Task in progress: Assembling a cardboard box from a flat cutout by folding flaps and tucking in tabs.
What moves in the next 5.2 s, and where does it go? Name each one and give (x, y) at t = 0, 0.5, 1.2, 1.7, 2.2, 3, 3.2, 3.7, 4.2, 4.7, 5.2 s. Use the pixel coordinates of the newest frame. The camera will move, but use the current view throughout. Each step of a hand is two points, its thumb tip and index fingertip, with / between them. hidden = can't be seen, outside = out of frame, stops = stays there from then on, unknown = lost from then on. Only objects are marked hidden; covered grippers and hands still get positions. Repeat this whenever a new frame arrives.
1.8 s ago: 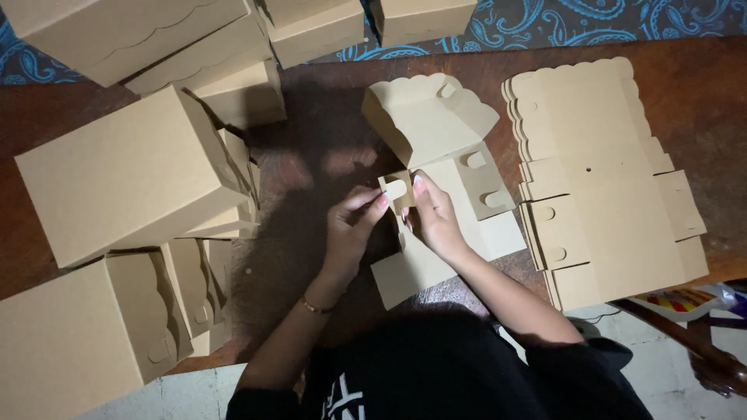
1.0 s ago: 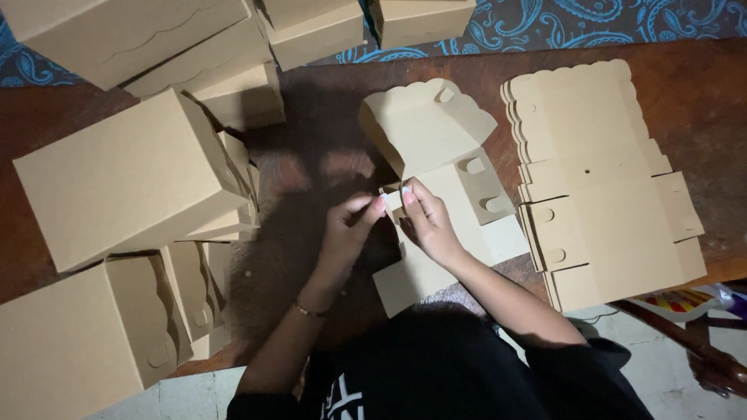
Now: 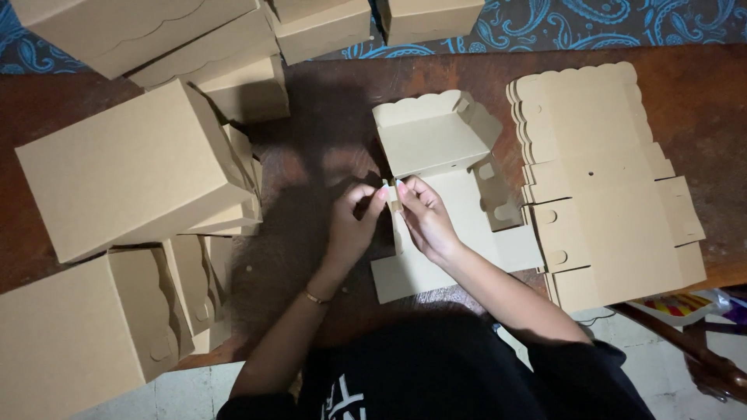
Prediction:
small cardboard box with scalloped lid: (444, 184) (440, 185) (420, 185) (419, 185) (419, 184) (388, 165) (385, 165) (382, 157) (372, 159) (399, 162) (421, 167)
left hand: (385, 187)/(383, 198) (397, 201)/(374, 202) (369, 199)/(356, 214) (353, 188)/(341, 194) (360, 279)/(330, 273) (374, 259)/(379, 234) (346, 238)/(347, 235) (354, 221)/(339, 206) (345, 212)/(341, 212) (368, 212)/(370, 210) (381, 216)/(384, 229)
right hand: (400, 184)/(399, 200) (393, 197)/(400, 206) (380, 212)/(380, 187) (386, 216)/(380, 187) (383, 226)/(385, 221) (360, 259)/(363, 199) (371, 287)/(374, 218) (399, 262)/(384, 233) (383, 256)/(390, 248) (397, 247)/(410, 256) (397, 225)/(409, 244)

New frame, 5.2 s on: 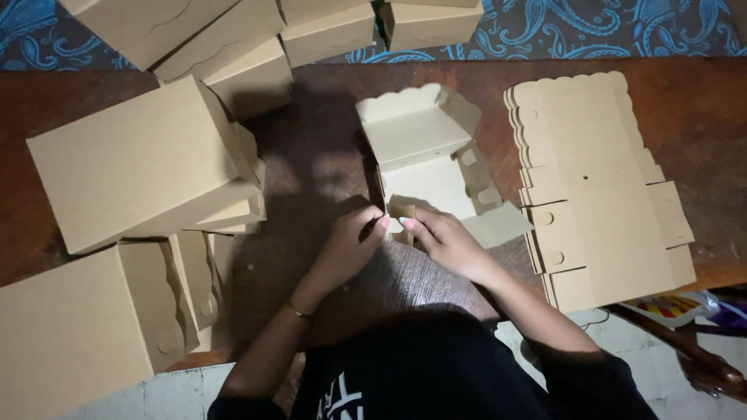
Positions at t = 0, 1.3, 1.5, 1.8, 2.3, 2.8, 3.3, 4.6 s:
small cardboard box with scalloped lid: (425, 169) (442, 168) (440, 154) (446, 147) (449, 147) (471, 153) (456, 170) (466, 188)
left hand: (385, 217)/(387, 230) (383, 195)/(389, 210) (404, 181)/(396, 175) (416, 185)/(409, 177) (420, 191)/(419, 193) (420, 188)/(417, 182) (409, 202)/(400, 181) (402, 199)/(408, 183)
right hand: (402, 225)/(412, 244) (405, 207)/(397, 214) (421, 182)/(407, 159) (432, 183)/(423, 153) (437, 186)/(424, 155) (435, 181)/(422, 183) (411, 201)/(402, 188) (396, 219)/(404, 200)

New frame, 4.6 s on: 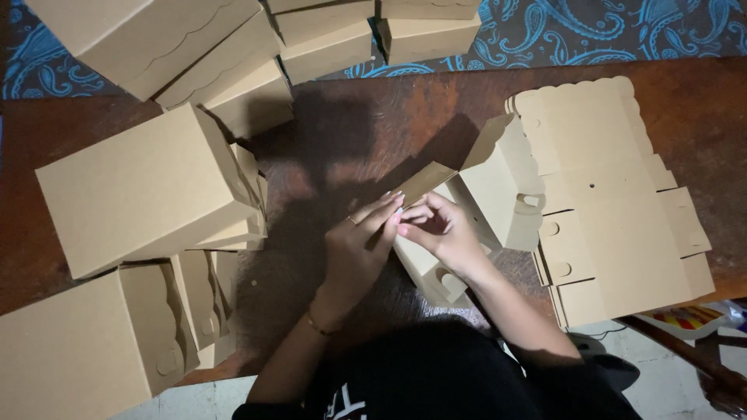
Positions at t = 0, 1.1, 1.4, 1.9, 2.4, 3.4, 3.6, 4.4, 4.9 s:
small cardboard box with scalloped lid: (465, 201) (428, 204) (416, 191) (411, 183) (404, 177) (404, 174) (404, 174) (396, 179) (390, 170)
left hand: (398, 214)/(404, 198) (368, 237)/(359, 254) (365, 229)/(358, 250) (360, 225)/(356, 247) (358, 222)/(352, 246) (368, 204)/(345, 221) (362, 191)/(324, 162) (341, 174)/(326, 151) (414, 217)/(392, 174)
right hand: (396, 232)/(403, 213) (497, 171)/(497, 176) (499, 170)/(498, 177) (499, 174)/(498, 182) (490, 180)/(489, 184) (489, 165)/(498, 153) (479, 158)/(484, 140) (475, 159)/(462, 140) (446, 197)/(454, 210)

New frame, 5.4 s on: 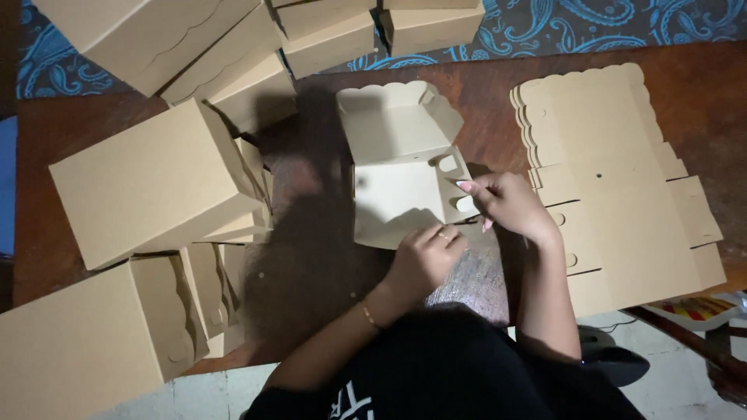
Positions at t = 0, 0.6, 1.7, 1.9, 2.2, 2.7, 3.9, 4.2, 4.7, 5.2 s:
small cardboard box with scalloped lid: (399, 166) (423, 174) (391, 175) (381, 175) (382, 164) (384, 162) (371, 175) (373, 173) (377, 186) (401, 218)
left hand: (464, 243)/(456, 246) (447, 244)/(442, 252) (446, 254)/(433, 216) (432, 252)/(427, 227) (427, 236)/(421, 225) (435, 236)/(423, 226) (430, 237)/(424, 208) (433, 243)/(428, 215) (365, 248)/(369, 226) (340, 253)/(320, 220)
right hand: (461, 188)/(474, 214) (481, 201)/(482, 228) (449, 218)/(447, 229) (451, 219)/(449, 233) (459, 209)/(451, 220) (458, 206)/(451, 219) (437, 219)/(433, 221) (428, 222)/(429, 220) (440, 242)/(451, 242) (467, 265)/(475, 255)

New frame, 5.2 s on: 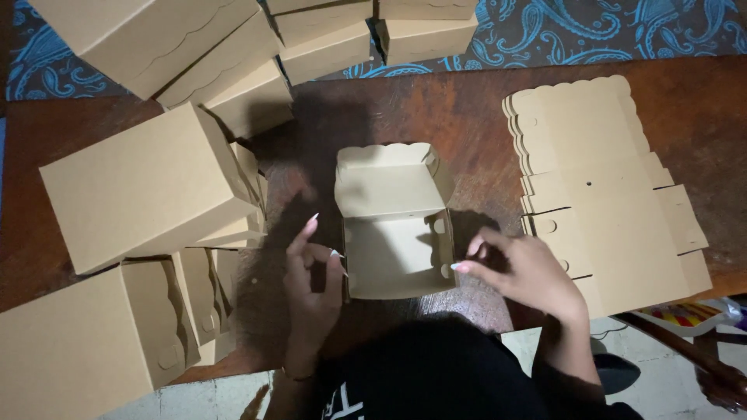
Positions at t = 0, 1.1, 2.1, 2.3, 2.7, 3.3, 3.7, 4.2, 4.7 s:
small cardboard box with scalloped lid: (394, 222) (394, 222) (394, 222) (394, 222) (394, 222) (399, 229) (400, 243) (406, 251) (412, 252)
left hand: (334, 256)/(314, 223) (337, 264)/(320, 232) (331, 263)/(321, 243) (329, 263)/(320, 244) (315, 248)/(320, 230) (332, 215)/(339, 198) (340, 228)/(334, 207) (344, 253)/(348, 210) (351, 261)/(363, 248)
right hand: (460, 269)/(468, 259) (466, 249)/(472, 241) (468, 245)/(473, 237) (468, 243)/(473, 237) (464, 233)/(468, 222) (469, 189)/(463, 193) (458, 203)/(445, 194) (476, 236)/(456, 205) (463, 259)/(456, 220)

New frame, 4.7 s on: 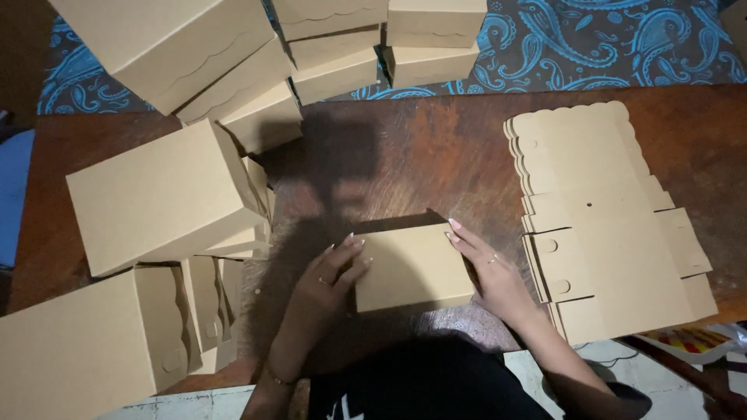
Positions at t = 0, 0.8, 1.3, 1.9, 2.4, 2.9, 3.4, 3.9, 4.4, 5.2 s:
left hand: (352, 275)/(363, 262) (389, 326)/(359, 266) (382, 320)/(362, 273) (384, 326)/(367, 273) (376, 309)/(364, 272) (378, 318)/(371, 281) (372, 321)/(373, 289) (405, 312)/(394, 265) (404, 284)/(384, 236) (371, 274)/(338, 238)
right hand: (462, 277)/(455, 237) (450, 287)/(459, 233) (463, 295)/(453, 246) (449, 301)/(451, 231) (455, 297)/(444, 269) (470, 294)/(457, 267) (455, 312)/(450, 280) (433, 296)/(434, 244) (414, 282)/(408, 235) (437, 265)/(450, 220)

